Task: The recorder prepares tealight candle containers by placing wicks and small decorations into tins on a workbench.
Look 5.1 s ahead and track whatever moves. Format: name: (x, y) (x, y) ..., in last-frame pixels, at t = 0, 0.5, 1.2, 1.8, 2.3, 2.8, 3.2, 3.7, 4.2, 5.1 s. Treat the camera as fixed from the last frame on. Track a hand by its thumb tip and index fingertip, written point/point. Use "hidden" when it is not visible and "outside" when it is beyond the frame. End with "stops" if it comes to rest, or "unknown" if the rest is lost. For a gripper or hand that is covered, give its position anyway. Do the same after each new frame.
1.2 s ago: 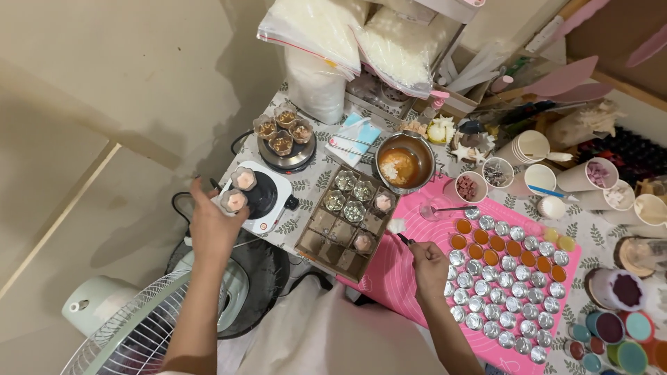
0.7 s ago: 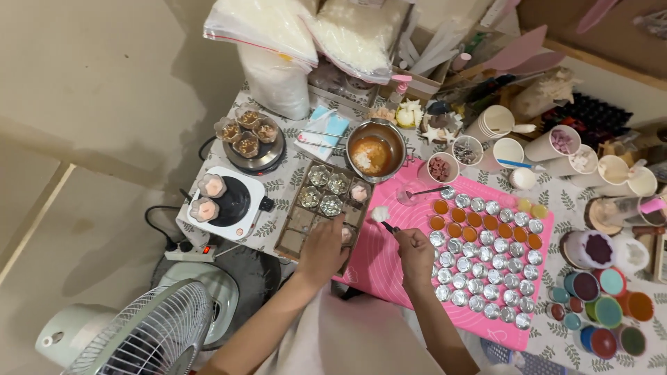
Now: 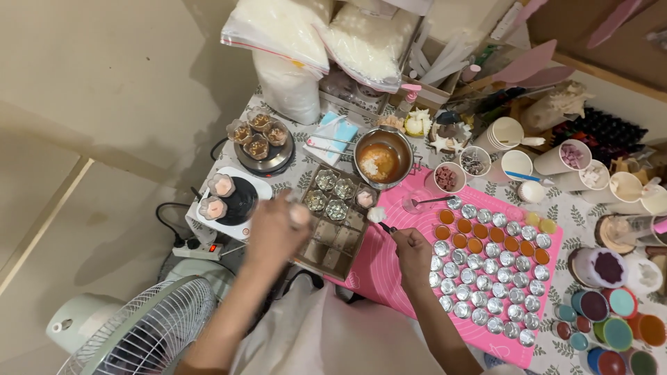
black-handled spoon with white wax: (382, 223) (375, 222) (397, 225) (404, 232) (405, 230) (405, 230) (395, 226) (373, 219) (372, 219) (378, 212)
clear flower-shaped cup with pink wax: (298, 215) (251, 189) (242, 190) stops
clear flower-shaped cup with pink wax: (366, 198) (366, 198) (366, 198) (362, 198) (351, 203) (338, 208) (326, 213) (235, 218) (237, 213) (241, 215)
left hand: (309, 227)/(288, 190) (247, 196)/(248, 182) (355, 220)/(356, 195) (366, 210)/(352, 179) (360, 199)/(358, 178) (362, 214)/(360, 188) (337, 224)/(304, 198) (246, 225)/(215, 208) (253, 225)/(219, 203) (334, 241)/(336, 227)
right hand: (395, 234)/(395, 238) (388, 232)/(389, 236) (408, 239)/(409, 243) (417, 246)/(415, 250) (417, 243)/(417, 248) (418, 243)/(417, 247) (407, 238)/(407, 241) (386, 230)/(387, 233) (384, 231)/(385, 235) (390, 225)/(388, 227)

